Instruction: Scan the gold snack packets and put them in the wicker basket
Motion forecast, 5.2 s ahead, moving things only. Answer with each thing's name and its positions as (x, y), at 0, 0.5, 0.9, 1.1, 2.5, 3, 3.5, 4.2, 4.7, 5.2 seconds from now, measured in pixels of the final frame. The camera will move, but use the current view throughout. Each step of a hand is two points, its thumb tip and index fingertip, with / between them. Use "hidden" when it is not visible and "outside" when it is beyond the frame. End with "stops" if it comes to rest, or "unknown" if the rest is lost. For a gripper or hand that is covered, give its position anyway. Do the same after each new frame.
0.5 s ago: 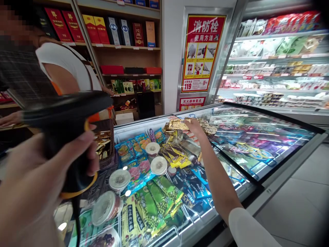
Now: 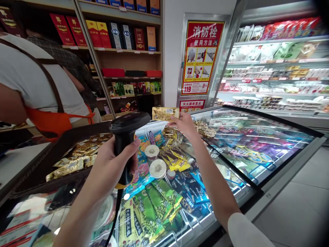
black handheld barcode scanner: (127, 141) (129, 141) (123, 140) (96, 138) hidden hidden (111, 139) (121, 141) (56, 139) (1, 147)
gold snack packet: (166, 114) (158, 117) (156, 122) (151, 132) hidden hidden hidden hidden hidden hidden
gold snack packet: hidden hidden hidden hidden hidden (193, 123) (180, 100) (164, 109) (155, 125) hidden
left hand: (144, 143)/(135, 146) (144, 140)/(139, 149) (139, 144)/(131, 149) (112, 139)/(106, 147) unknown
right hand: (169, 116)/(173, 118) (160, 118)/(166, 120) (160, 122)/(162, 124) (156, 128)/(156, 129) (192, 132)/(193, 127) (193, 126)/(193, 127) (190, 102)/(191, 105) (172, 110)/(175, 113) (160, 125)/(162, 125) (116, 138)/(116, 138)

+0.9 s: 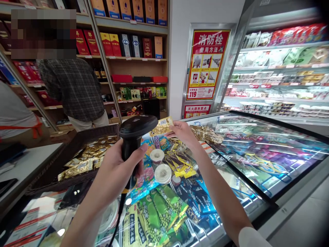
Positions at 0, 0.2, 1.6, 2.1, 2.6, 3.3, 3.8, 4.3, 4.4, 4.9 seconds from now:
black handheld barcode scanner: (134, 143) (110, 141) hidden hidden (124, 142) (132, 145) (77, 140) (33, 146) (91, 136) (142, 137)
gold snack packet: (162, 126) (158, 136) hidden hidden hidden hidden hidden hidden hidden hidden
gold snack packet: hidden hidden hidden (198, 128) (187, 105) (171, 114) (162, 130) hidden hidden hidden
left hand: (148, 147)/(141, 152) (125, 142)/(118, 149) unknown
right hand: (167, 126)/(168, 128) (163, 132)/(163, 133) (198, 137)/(199, 132) (199, 131)/(199, 132) (197, 108)/(198, 111) (180, 115)/(182, 118) (166, 129)/(169, 129) (123, 141)/(123, 141) (142, 140)/(140, 141) (172, 141)/(172, 135)

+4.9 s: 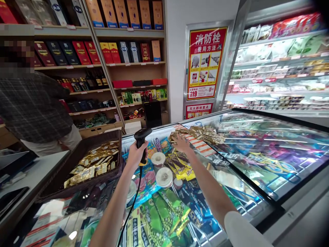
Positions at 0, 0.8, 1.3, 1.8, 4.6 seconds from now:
black handheld barcode scanner: (141, 142) (137, 143) (138, 144) (141, 145) (125, 140)
gold snack packet: (176, 139) (169, 134) (164, 128) (165, 127) hidden
left hand: (148, 140)/(148, 144) (144, 140)/(144, 144) (145, 142)/(145, 146) (149, 143)/(147, 150) (135, 139)/(131, 141)
right hand: (173, 143)/(173, 138) (173, 128)/(176, 132) (168, 127)/(172, 128) (169, 126)/(172, 128) (192, 139)/(191, 139)

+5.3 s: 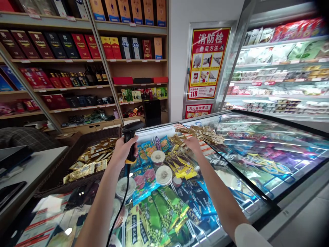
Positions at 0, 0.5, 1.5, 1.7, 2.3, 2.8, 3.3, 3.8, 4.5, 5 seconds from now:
black handheld barcode scanner: (131, 139) (131, 138) (140, 139) (141, 139) (141, 140) (142, 140) (142, 141) (144, 141) (132, 140) (129, 139)
gold snack packet: (178, 139) (174, 137) (161, 129) (161, 128) (161, 129) (162, 128) (163, 129) (163, 129) (148, 144) hidden
left hand: (141, 139)/(135, 141) (142, 139)/(136, 142) (150, 140)/(145, 144) (151, 140)/(146, 146) (152, 140)/(146, 147) (152, 142)/(146, 149) (153, 143)/(146, 149) (154, 143)/(147, 151) (143, 140)/(137, 147) (140, 139)/(135, 149)

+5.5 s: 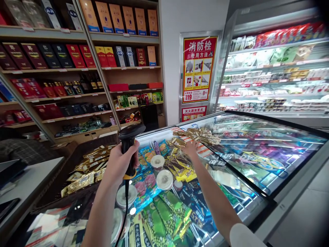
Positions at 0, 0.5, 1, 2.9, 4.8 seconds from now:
black handheld barcode scanner: (130, 144) (131, 145) (137, 146) (129, 145) (118, 143)
gold snack packet: (179, 143) (172, 142) (163, 130) hidden hidden
left hand: (142, 145)/(137, 152) (143, 146)/(137, 154) (148, 146)/(143, 152) (142, 146)/(138, 151) (133, 144)/(129, 147)
right hand: (181, 147)/(188, 144) (176, 142)/(177, 144) (171, 128)/(171, 130) (156, 145)/(155, 148) (187, 149)/(189, 139)

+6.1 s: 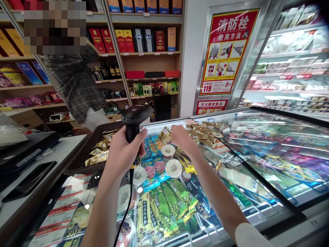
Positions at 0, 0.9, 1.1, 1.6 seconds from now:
black handheld barcode scanner: (134, 128) (150, 135) (150, 135) (144, 134)
gold snack packet: (166, 135) (169, 119) (169, 119) (163, 127)
left hand: (148, 130)/(142, 135) (162, 136)/(158, 143) (162, 136)/(158, 149) (155, 134)/(150, 145)
right hand: (169, 137)/(168, 134) (167, 122)/(172, 122) (168, 123)/(171, 122) (166, 128)/(168, 128)

